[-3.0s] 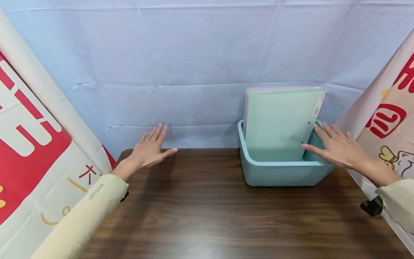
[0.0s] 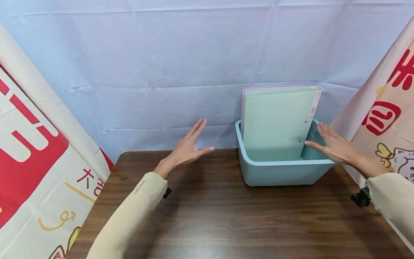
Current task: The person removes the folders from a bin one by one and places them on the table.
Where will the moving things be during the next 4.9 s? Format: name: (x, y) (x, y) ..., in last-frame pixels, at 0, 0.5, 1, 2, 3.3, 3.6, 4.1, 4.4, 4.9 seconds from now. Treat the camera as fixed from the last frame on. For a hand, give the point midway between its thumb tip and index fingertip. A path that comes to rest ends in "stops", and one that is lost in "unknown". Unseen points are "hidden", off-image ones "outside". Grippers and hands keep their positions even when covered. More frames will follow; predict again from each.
left hand: (215, 133) (225, 131) (234, 131) (249, 129) (257, 123) (256, 120) (258, 119) (260, 118) (264, 118)

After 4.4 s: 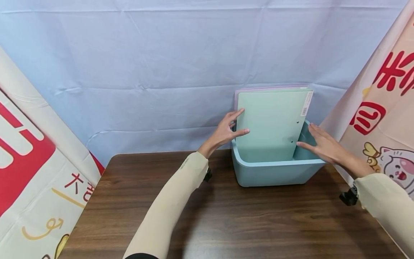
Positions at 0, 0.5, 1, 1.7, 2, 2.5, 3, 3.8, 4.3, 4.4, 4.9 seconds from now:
mint green folder: (270, 127) (271, 127) (270, 128) (271, 128) (272, 128) (271, 128) (269, 123) (267, 116) (263, 108) (262, 107) (252, 100)
left hand: (252, 119) (256, 119) (262, 122) (264, 122) (264, 121) (263, 120) (258, 117) (253, 113) (246, 107) (244, 107) (234, 103)

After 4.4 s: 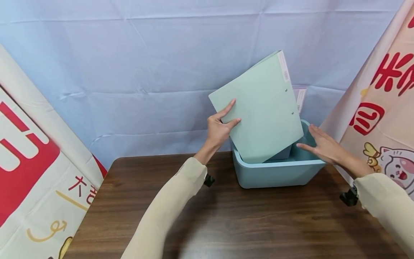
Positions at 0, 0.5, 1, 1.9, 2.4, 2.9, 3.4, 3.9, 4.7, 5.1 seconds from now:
mint green folder: (259, 109) (250, 102) (244, 100) (231, 96) (220, 98) (199, 103) (186, 109) (177, 117) (166, 130) (162, 138)
left hand: (243, 109) (232, 105) (222, 104) (206, 100) (194, 102) (175, 105) (161, 109) (153, 115) (143, 123) (141, 128)

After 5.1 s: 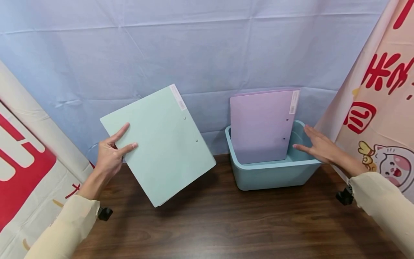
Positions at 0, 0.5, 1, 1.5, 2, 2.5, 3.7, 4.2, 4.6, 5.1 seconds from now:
mint green folder: (159, 143) (157, 153) (153, 161) (149, 167) (145, 174) (138, 179) (123, 192) (123, 194) (122, 194) (126, 197)
left hand: (138, 134) (137, 139) (135, 145) (132, 149) (129, 154) (126, 158) (114, 166) (113, 169) stops

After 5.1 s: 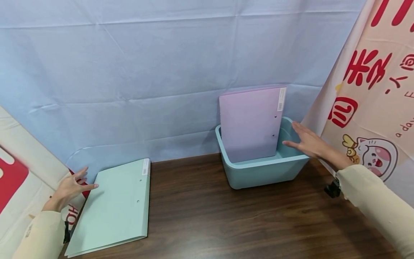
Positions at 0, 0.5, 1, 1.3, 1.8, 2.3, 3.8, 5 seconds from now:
left hand: (97, 175) (100, 173) (103, 169) (107, 165) (116, 158) (125, 155) (158, 155) (178, 148)

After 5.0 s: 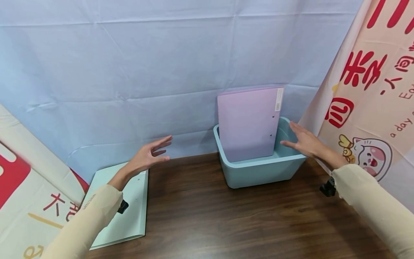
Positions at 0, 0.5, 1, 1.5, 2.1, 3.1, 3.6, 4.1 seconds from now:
left hand: (176, 147) (185, 146) (192, 144) (198, 141) (205, 138) (217, 131) (221, 127) (226, 124)

